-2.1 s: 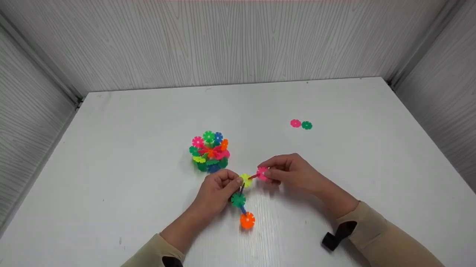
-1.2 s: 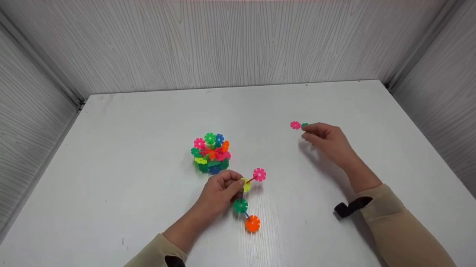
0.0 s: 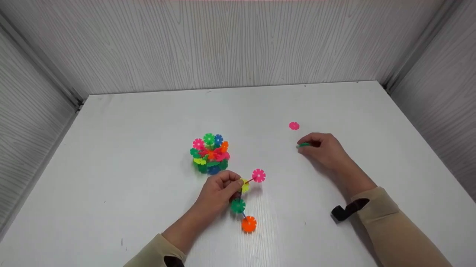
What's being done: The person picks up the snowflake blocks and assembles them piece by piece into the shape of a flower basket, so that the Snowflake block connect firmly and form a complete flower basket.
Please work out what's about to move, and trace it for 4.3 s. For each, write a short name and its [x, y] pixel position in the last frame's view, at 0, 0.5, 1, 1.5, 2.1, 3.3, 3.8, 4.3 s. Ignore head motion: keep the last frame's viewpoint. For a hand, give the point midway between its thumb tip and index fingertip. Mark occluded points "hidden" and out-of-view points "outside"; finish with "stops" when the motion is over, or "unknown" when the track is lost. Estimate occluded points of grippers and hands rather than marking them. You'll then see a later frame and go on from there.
multicolored snowflake block chain: [244, 186] [244, 185] [243, 183] [244, 182] [245, 186] [239, 204] stops
green snowflake block: [303, 145] [270, 167] [267, 167] [265, 167] [264, 168] [256, 181] stops
right hand: [295, 143] [266, 162] [263, 164] [261, 165] [260, 167] [252, 178] [278, 146] [294, 121]

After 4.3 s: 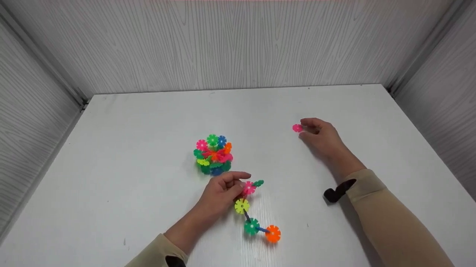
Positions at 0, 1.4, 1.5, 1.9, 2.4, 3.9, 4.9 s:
multicolored snowflake block chain: [242, 205] [242, 204] [243, 204] [242, 205] [242, 206] [247, 151] [233, 130]
green snowflake block: [258, 183] [256, 179] [257, 179] [257, 181] [256, 182] [274, 151] [256, 140]
pink snowflake block: [297, 128] [269, 174] [269, 174] [266, 177] [266, 179] [281, 158] [259, 146]
left hand: [245, 177] [245, 177] [245, 177] [245, 177] [246, 178] [242, 172] [213, 158]
right hand: [298, 123] [265, 168] [263, 168] [261, 172] [260, 174] [275, 152] [254, 144]

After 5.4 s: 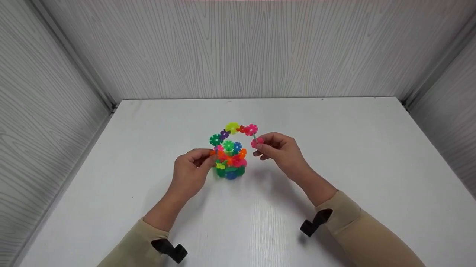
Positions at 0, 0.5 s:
multicolored snowflake block chain: [232, 128] [219, 122]
green snowflake block: [254, 136] [243, 125]
pink snowflake block: [257, 142] [246, 130]
left hand: [215, 152] [206, 146]
right hand: [253, 140] [241, 146]

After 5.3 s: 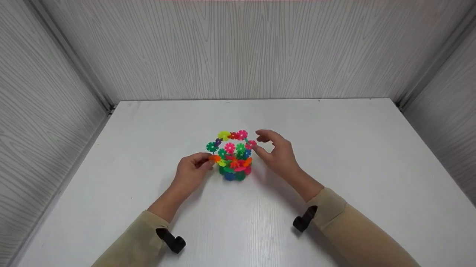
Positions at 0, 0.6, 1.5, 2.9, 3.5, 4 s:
multicolored snowflake block chain: [224, 136] [229, 132] [231, 131] [233, 129] stops
pink snowflake block: [251, 145] [255, 145] [255, 145] [253, 150] [251, 153] [251, 154]
multicolored snowflake block basket: [235, 163] [236, 162] [237, 159] [235, 153] stops
left hand: [212, 157] [208, 151] [249, 157] [244, 157] stops
right hand: [250, 138] [252, 143] [253, 143] [251, 149] [248, 152] [249, 153]

